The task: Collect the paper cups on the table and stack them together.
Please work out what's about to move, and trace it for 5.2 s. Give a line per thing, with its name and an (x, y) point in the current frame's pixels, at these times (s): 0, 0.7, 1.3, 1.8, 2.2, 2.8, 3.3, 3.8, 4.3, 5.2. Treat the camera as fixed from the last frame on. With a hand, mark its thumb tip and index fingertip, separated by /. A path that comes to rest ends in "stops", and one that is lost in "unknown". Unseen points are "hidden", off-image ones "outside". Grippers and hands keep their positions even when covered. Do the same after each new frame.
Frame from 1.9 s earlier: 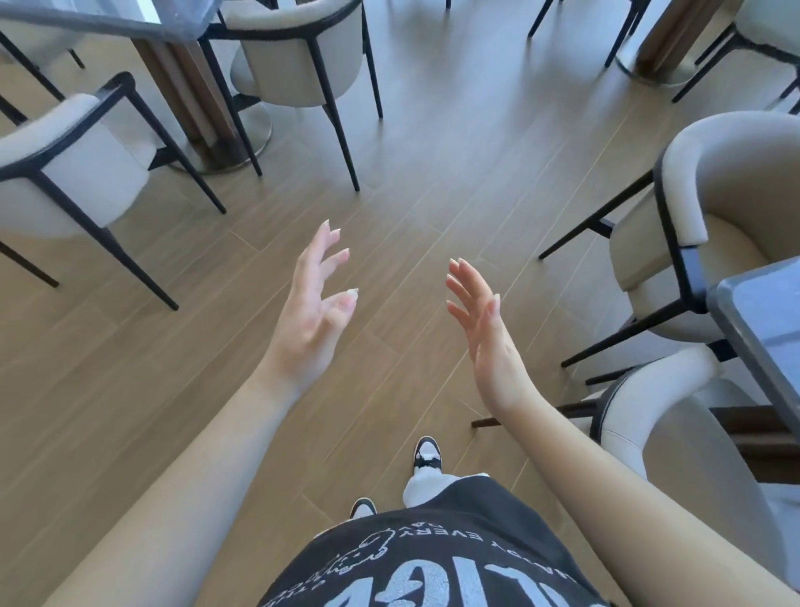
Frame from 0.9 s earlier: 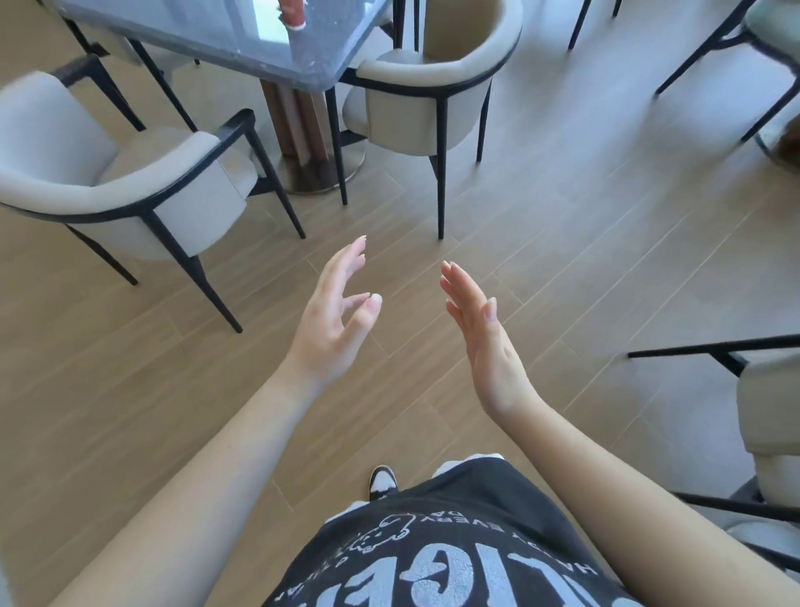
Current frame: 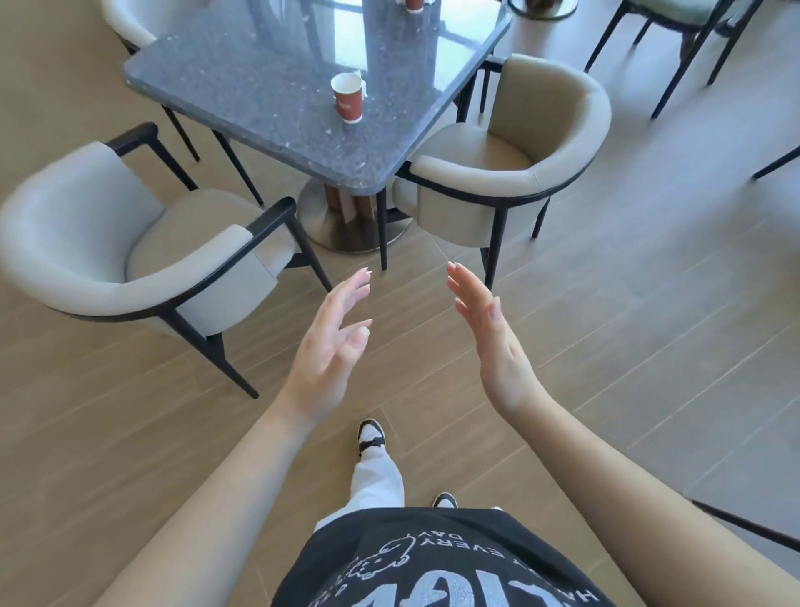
red paper cup: (349, 98) (349, 98) (349, 98) (349, 98) (349, 98) (355, 101) (344, 80) (342, 45) (347, 32) outside
left hand: (364, 322)/(368, 275) (302, 157)/(310, 136) (338, 70)/(335, 51) (313, 42)/(313, 37) (316, 29)/(314, 14) (345, 103)/(325, 79) (352, 81)/(345, 68) (351, 44)/(340, 16) (352, 41)/(339, 2) outside
right hand: (487, 293)/(453, 267) (393, 134)/(387, 134) (398, 48)/(385, 70) (363, 36)/(358, 52) (352, 34)/(353, 49) (351, 85)/(359, 101) (348, 66)/(345, 80) (354, 27)/(347, 14) (370, 8)/outside outside

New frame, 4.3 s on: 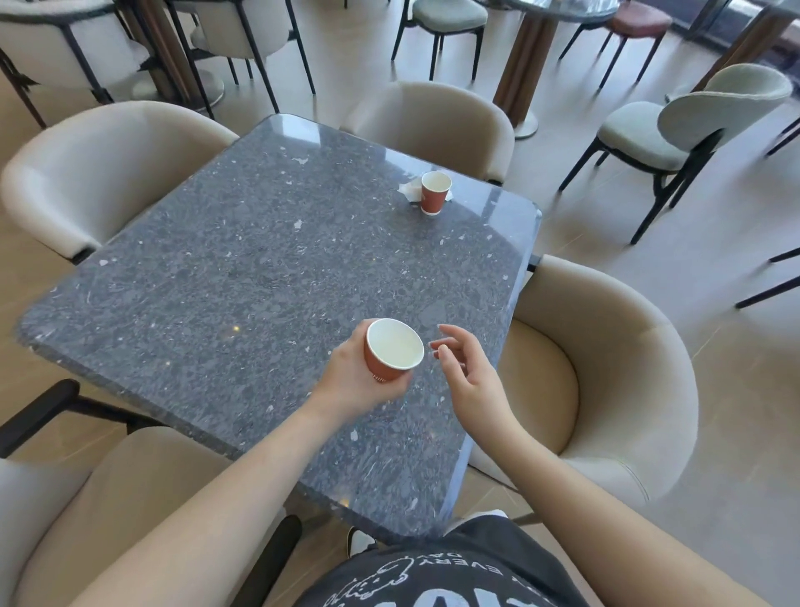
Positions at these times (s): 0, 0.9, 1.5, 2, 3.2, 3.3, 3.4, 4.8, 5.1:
red paper cup: (392, 350) (436, 237) (424, 235) (422, 242) (381, 301) (375, 308) (376, 314) outside outside
red paper cup: (434, 193) (434, 193) (435, 188) (440, 179) (401, 253) (395, 268) (391, 280) outside outside
left hand: (407, 376)/(389, 334) (452, 254)/(431, 213) (443, 248)/(418, 214) (439, 255)/(416, 219) (409, 306)/(377, 266) (407, 315)/(371, 271) (407, 322)/(369, 276) outside outside
right hand: (441, 350)/(436, 332) (472, 218)/(469, 212) (435, 201)/(438, 186) (449, 192)/(445, 191) (428, 262)/(424, 263) (421, 277)/(419, 278) (413, 295)/(412, 291) outside outside

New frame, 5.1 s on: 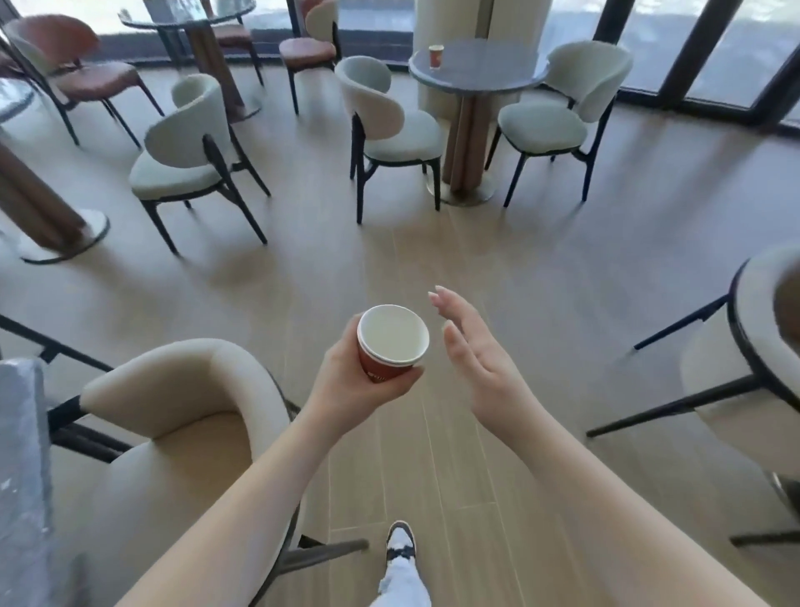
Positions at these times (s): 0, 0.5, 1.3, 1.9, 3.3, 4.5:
red paper cup: (389, 358) (447, 245) (515, 129) (472, 73) (442, 16) (434, 13)
red paper cup: (392, 338) (452, 231) (518, 119) (475, 65) (442, 12) (433, 10)
left hand: (422, 371)/(392, 321) (471, 255)/(453, 218) (534, 133)/(518, 115) (486, 74)/(474, 62) (452, 15)/(441, 12) (443, 13)/(431, 8)
right hand: (441, 329)/(433, 297) (488, 222)/(489, 202) (550, 104)/(547, 100) (500, 46)/(501, 46) outside/(459, 5) (429, 54)/(429, 45)

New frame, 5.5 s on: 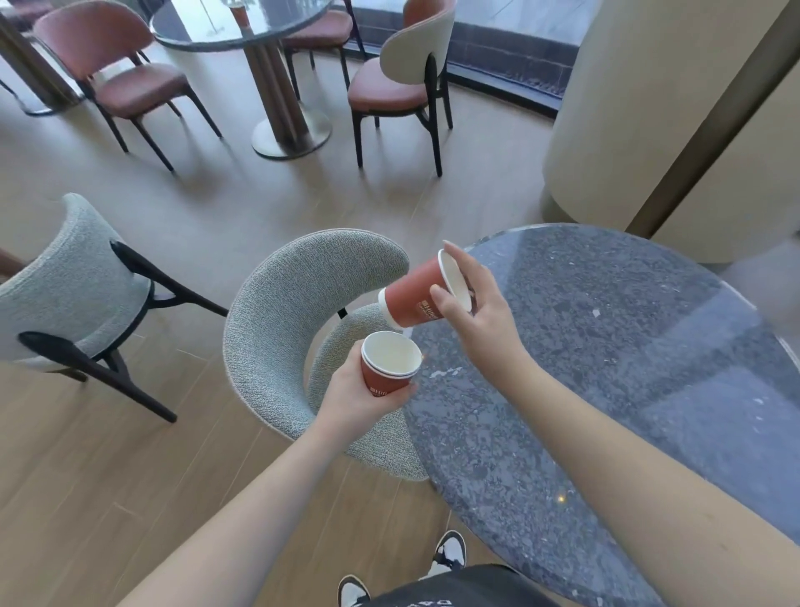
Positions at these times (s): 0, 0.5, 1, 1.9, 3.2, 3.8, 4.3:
red paper cup: (389, 373) (357, 379) (286, 403) outside outside outside outside
red paper cup: (391, 358) (358, 368) (286, 391) outside outside outside outside
red paper cup: (425, 292) (360, 347) (279, 375) outside outside outside outside
left hand: (418, 390)/(392, 346) (386, 393)/(360, 345) (317, 410)/(284, 364) outside outside outside outside
right hand: (432, 290)/(441, 245) (353, 368)/(338, 319) (262, 377)/(261, 331) outside outside outside outside

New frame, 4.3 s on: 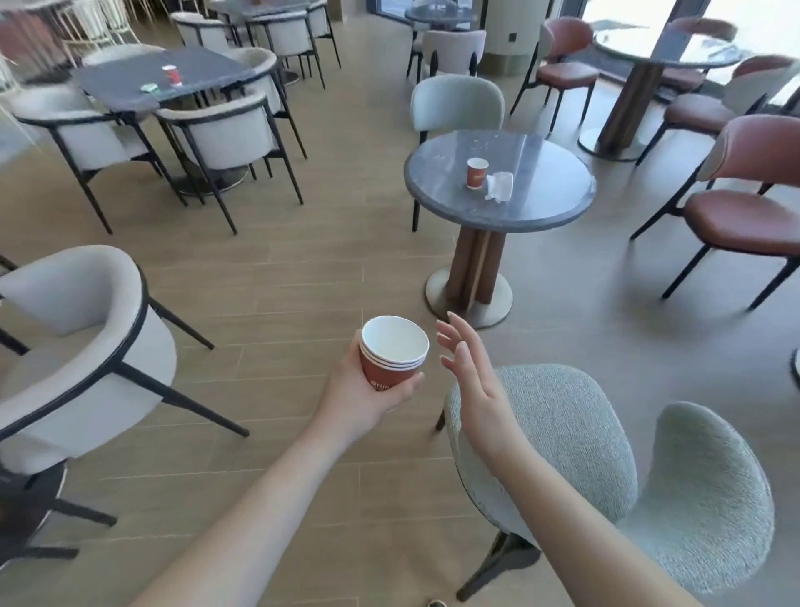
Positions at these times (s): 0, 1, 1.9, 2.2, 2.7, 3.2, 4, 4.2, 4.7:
red paper cup: (390, 368) (328, 199) (408, 129) (422, 124) (428, 126) (429, 127) (439, 134) (441, 131) (444, 125)
red paper cup: (392, 355) (331, 193) (410, 125) (424, 121) (431, 123) (432, 123) (442, 131) (444, 128) (446, 122)
red paper cup: (395, 343) (333, 186) (413, 120) (427, 116) (434, 120) (435, 120) (445, 128) (446, 125) (448, 120)
red paper cup: (476, 173) (476, 173) (476, 173) (476, 173) (477, 170) (475, 185) (470, 98) (459, 114) (455, 129)
left hand: (424, 379)/(393, 334) (346, 207)/(330, 188) (418, 135)/(412, 121) (429, 129)/(425, 116) (434, 135)/(431, 116) (437, 134)/(432, 117) (446, 138)/(441, 127) (448, 136)/(446, 122) (450, 125)/(453, 120)
right hand: (456, 343)/(445, 314) (358, 169)/(360, 160) (434, 135)/(441, 131) (446, 137)/(457, 136) (463, 163)/(479, 153) (465, 176)/(478, 160) (465, 75)/(478, 70) (453, 95)/(463, 84) (442, 104)/(451, 100)

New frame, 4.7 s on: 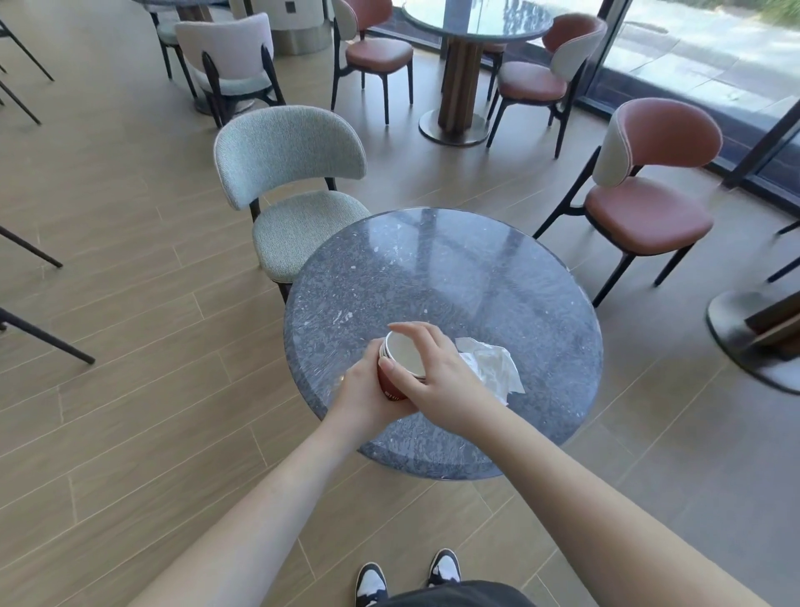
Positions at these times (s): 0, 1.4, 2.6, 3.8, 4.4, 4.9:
red paper cup: (394, 382) (760, 433) outside outside outside outside
red paper cup: (396, 373) (772, 427) outside outside outside outside
red paper cup: (399, 365) (781, 423) outside outside outside outside
red paper cup: (405, 354) (748, 410) outside outside outside outside
left hand: (421, 400)/(399, 346) (797, 471)/(784, 414) outside outside outside outside
right hand: (383, 360)/(389, 325) outside outside outside outside outside

